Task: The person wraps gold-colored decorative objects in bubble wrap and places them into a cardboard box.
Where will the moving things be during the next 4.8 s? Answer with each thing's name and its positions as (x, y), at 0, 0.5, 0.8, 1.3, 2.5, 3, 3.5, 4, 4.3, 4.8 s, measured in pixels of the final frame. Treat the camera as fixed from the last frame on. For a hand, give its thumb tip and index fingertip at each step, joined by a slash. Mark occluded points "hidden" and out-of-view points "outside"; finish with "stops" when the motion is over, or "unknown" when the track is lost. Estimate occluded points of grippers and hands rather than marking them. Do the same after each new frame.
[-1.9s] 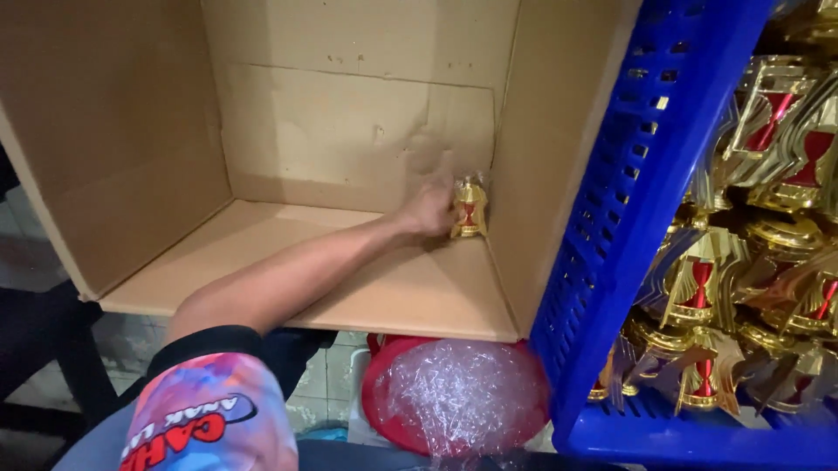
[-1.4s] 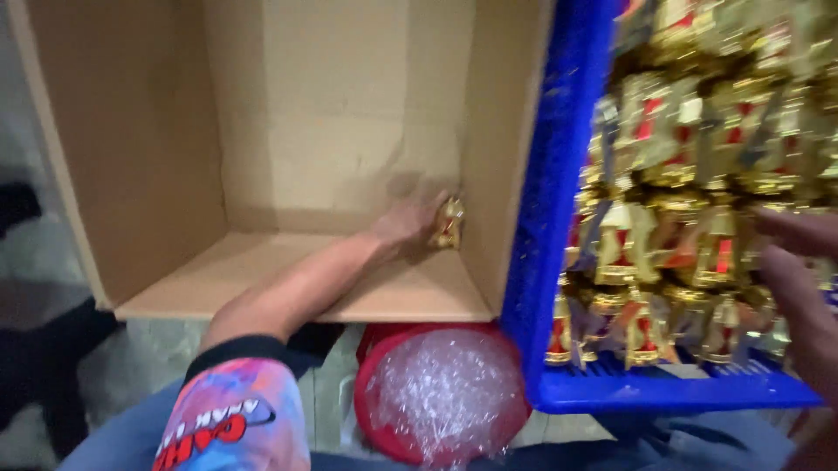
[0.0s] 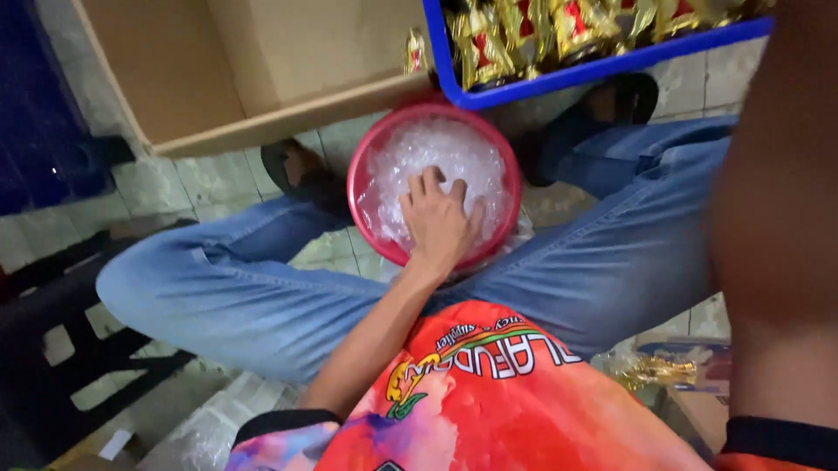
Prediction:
clear plastic wrap bag: (435, 190) (416, 228) (351, 118) (394, 71) outside outside outside outside outside outside
left hand: (479, 206)/(462, 199) (397, 209)/(404, 225) (280, 125)/(286, 141) (279, 46)/(283, 39) outside/(216, 7) outside/(200, 2) outside/(204, 0) outside/(214, 4) outside/(246, 18) outside

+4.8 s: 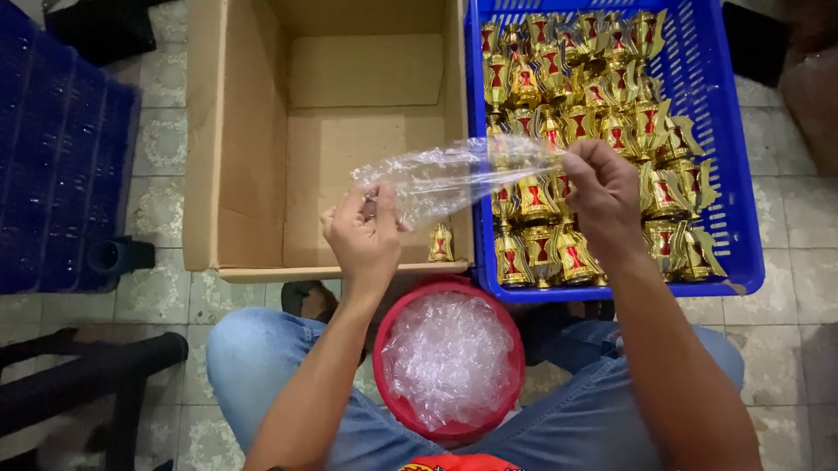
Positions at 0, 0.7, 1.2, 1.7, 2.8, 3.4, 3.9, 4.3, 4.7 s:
clear plastic wrap bag: (458, 174) (499, 163) (470, 177) (482, 214) (436, 231) (449, 243) (462, 239) (473, 238) (457, 224)
left hand: (389, 184)/(391, 201) (447, 226)/(430, 183) (395, 192)/(394, 209) (434, 206)/(437, 218) (422, 224)/(411, 245) (439, 232)/(421, 258) (493, 308)/(459, 189) (506, 285)/(459, 176) (491, 262)/(433, 172)
right hand: (569, 157)/(560, 170) (579, 159)/(573, 181) (593, 144)/(564, 141) (547, 152)/(538, 166) (457, 248)/(470, 204) (475, 230)/(470, 222) (483, 257)/(482, 232) (500, 237)/(510, 218) (557, 107)/(562, 88)

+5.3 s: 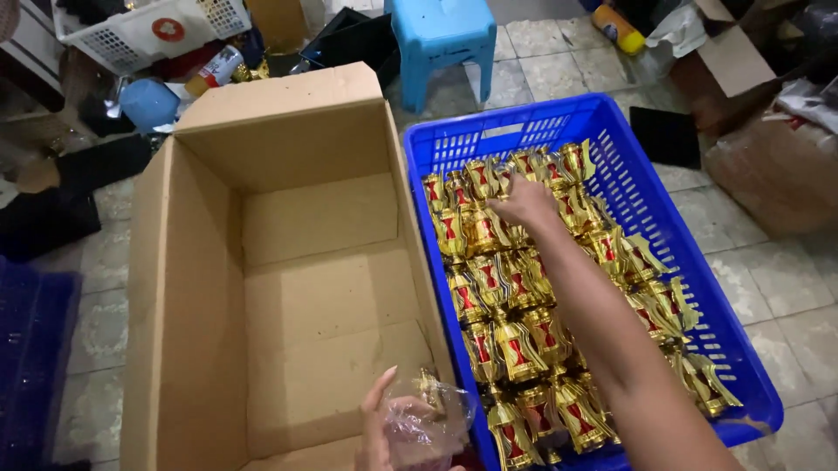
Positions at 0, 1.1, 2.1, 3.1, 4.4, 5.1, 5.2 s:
clear plastic wrap bag: (427, 421) outside outside outside (435, 449) (466, 421) (475, 422)
gold trophy cup with red emblem: (511, 177) outside outside outside (425, 456) (427, 457) (437, 466)
left hand: outside/(392, 369) outside/(424, 431) outside/(456, 457) outside outside/(405, 382) outside/(446, 415) outside/(447, 416)
right hand: (485, 204)/(507, 201) outside/(514, 423) outside/(465, 454) outside (450, 430)/(447, 424) (514, 396)/(523, 394) (520, 390)/(521, 374)

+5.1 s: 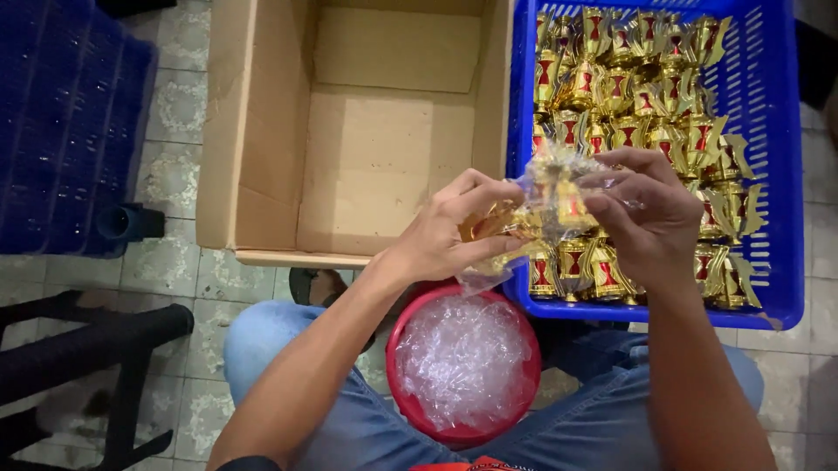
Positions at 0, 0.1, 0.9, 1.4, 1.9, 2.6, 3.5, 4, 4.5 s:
clear plastic wrap bag: (540, 209) (546, 213) (508, 203) (478, 214) (462, 220) (537, 190) (478, 239) (492, 255) (548, 228)
gold trophy cup with red emblem: (498, 226) (503, 236) (519, 221) (509, 236) (492, 239) (523, 228) (499, 256) (493, 280) (521, 255)
left hand: (516, 241)/(525, 198) (516, 244)/(523, 201) (481, 194)/(462, 177) (490, 216)/(472, 220) (424, 165)/(422, 166) (504, 263)/(517, 196) (461, 219)/(441, 223) (514, 222)/(480, 230) (534, 273)/(532, 199)
right hand: (592, 198)/(597, 203) (600, 194)/(600, 188) (503, 248)/(537, 212) (501, 253)/(511, 216) (502, 267)/(506, 233) (509, 250)/(539, 200) (496, 276)/(479, 248) (488, 302)/(485, 256) (506, 298)/(528, 222)

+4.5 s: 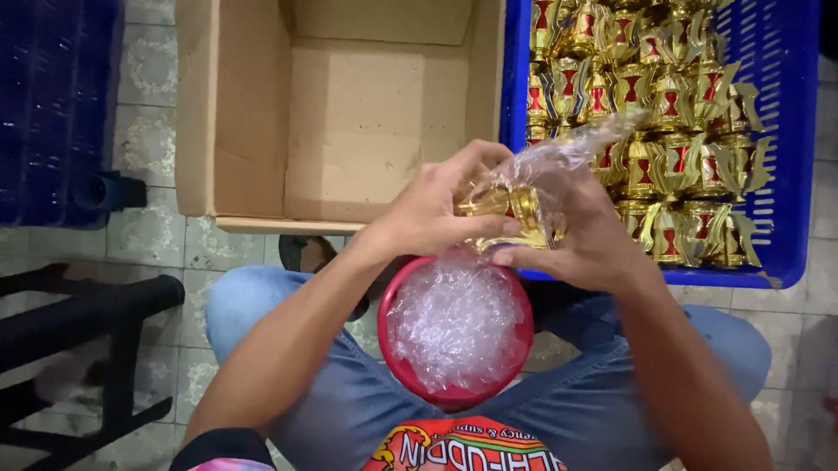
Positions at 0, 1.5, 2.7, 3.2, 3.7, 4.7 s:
clear plastic wrap bag: (537, 183) (502, 198) (552, 196) (560, 197) (568, 177) (523, 195)
gold trophy cup with red emblem: (508, 213) (495, 217) (521, 216) (529, 211) (515, 194) (512, 204)
left hand: (521, 232)/(520, 151) (480, 198)/(473, 178) (501, 238)/(537, 167) (522, 238)/(538, 165) (504, 222)/(528, 156) (511, 239)/(520, 163)
right hand: (492, 260)/(515, 178) (500, 244)/(481, 221) (519, 235)/(557, 218) (549, 239)/(554, 192) (599, 176)/(656, 133) (560, 202)/(545, 178)

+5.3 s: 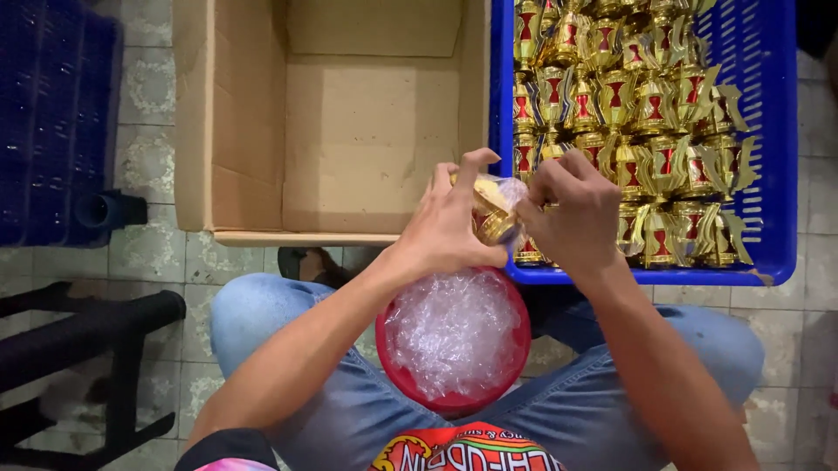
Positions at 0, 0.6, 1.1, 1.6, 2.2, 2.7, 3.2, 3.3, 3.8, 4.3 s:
clear plastic wrap bag: (500, 204) (511, 195) (510, 191) (492, 212) (505, 194) (500, 201) (499, 159) (498, 158) (476, 183) (419, 199)
gold trophy cup with red emblem: (491, 212) (499, 202) (498, 198) (487, 220) (494, 201) (494, 208) (494, 159) (492, 158) (477, 187) (419, 197)
left hand: (501, 260)/(498, 162) (507, 244)/(497, 154) (510, 239)/(490, 153) (499, 262)/(499, 170) (502, 239)/(497, 146) (507, 246)/(499, 154) (511, 205)/(457, 119) (514, 205)/(456, 117) (491, 226)/(469, 120) (429, 198)/(418, 173)
right hand: (532, 194)/(539, 199) (534, 182)/(536, 192) (520, 178)/(528, 187) (512, 204)/(517, 210) (537, 181)/(527, 186) (528, 179)/(519, 184) (538, 163)/(553, 186) (525, 165)/(549, 177) (480, 201)/(491, 153) (494, 147)/(510, 99)

